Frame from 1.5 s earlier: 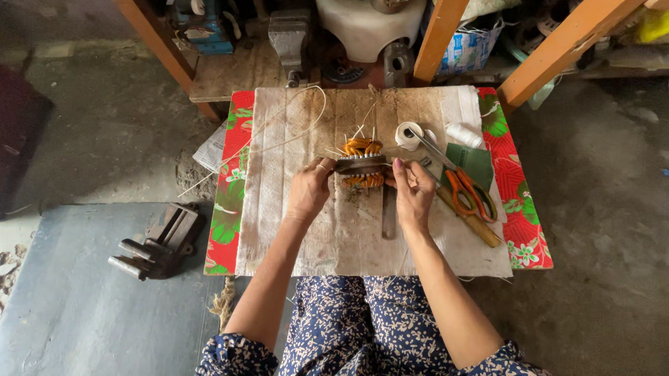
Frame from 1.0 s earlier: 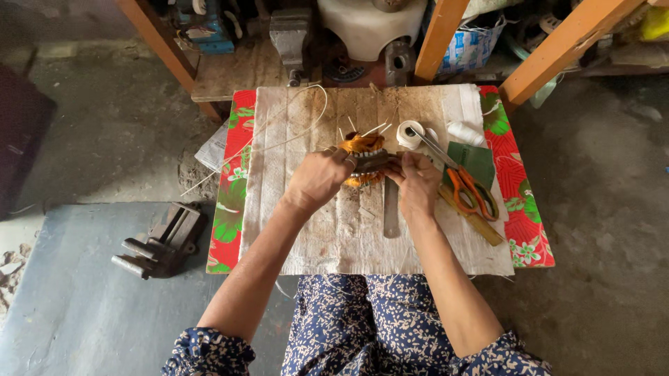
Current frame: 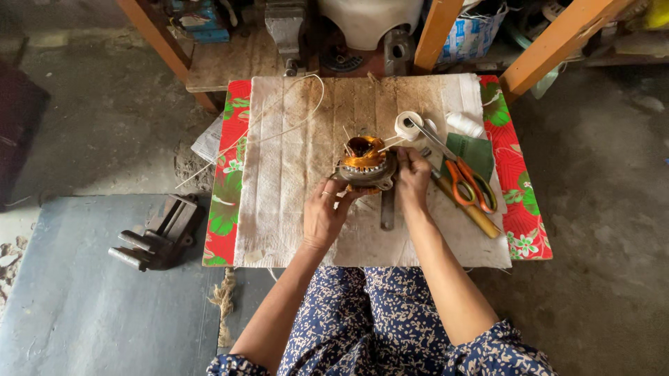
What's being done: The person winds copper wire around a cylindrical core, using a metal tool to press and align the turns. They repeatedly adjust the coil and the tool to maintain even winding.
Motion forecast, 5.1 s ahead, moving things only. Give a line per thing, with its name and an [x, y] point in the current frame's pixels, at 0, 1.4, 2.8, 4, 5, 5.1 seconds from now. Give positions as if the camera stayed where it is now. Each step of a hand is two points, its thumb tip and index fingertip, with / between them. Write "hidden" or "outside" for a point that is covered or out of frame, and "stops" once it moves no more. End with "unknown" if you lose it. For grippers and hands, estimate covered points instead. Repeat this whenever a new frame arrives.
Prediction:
left hand: [355, 191]/[345, 183] [343, 163]/[328, 159] [340, 165]/[326, 160] [340, 166]/[327, 162] [341, 165]/[330, 156] [345, 166]/[331, 157]
right hand: [399, 148]/[392, 149] [365, 178]/[376, 156] [370, 170]/[372, 157] [371, 174]/[371, 158] [371, 177]/[379, 153] [370, 182]/[392, 150]

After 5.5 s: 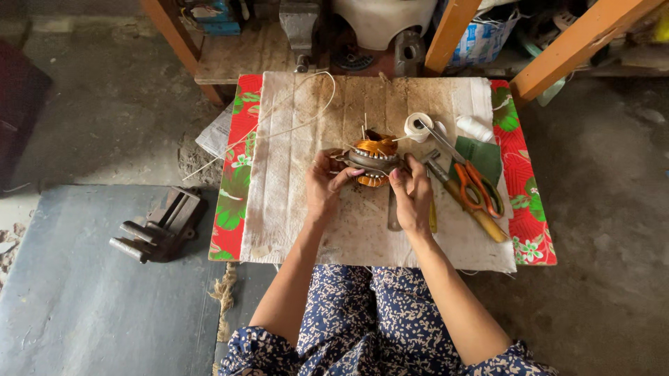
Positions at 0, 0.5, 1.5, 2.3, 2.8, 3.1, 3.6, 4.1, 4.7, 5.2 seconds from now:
left hand: [357, 169]/[343, 152] [357, 163]/[351, 151] [352, 160]/[345, 149] [354, 160]/[346, 148] [352, 160]/[345, 147] [359, 165]/[343, 148] [329, 156]/[339, 157] [337, 157]/[337, 159] [346, 156]/[343, 161] [347, 157]/[344, 161]
right hand: [395, 172]/[406, 155] [404, 163]/[402, 148] [374, 162]/[382, 147] [375, 160]/[385, 152] [379, 160]/[384, 151] [390, 159]/[385, 155] [395, 162]/[390, 159] [397, 158]/[394, 153] [384, 169]/[387, 154] [369, 172]/[374, 153]

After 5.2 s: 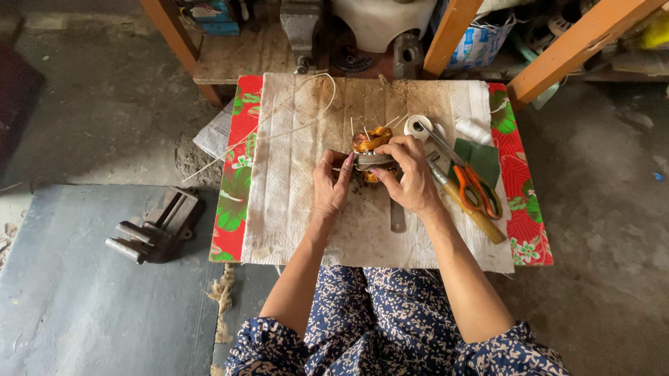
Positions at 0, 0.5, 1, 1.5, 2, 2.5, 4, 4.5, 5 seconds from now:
left hand: [352, 156]/[347, 161] [352, 156]/[347, 161] [350, 155]/[346, 162] [350, 155]/[346, 162] [342, 154]/[343, 158] [342, 154]/[337, 146] [356, 156]/[346, 156] stops
right hand: [373, 171]/[379, 153] [382, 168]/[379, 152] [380, 167]/[377, 153] [374, 177]/[385, 153] [386, 172]/[390, 161] [398, 178]/[401, 170] [404, 177]/[410, 177] [383, 168]/[389, 156] [378, 168]/[384, 161]

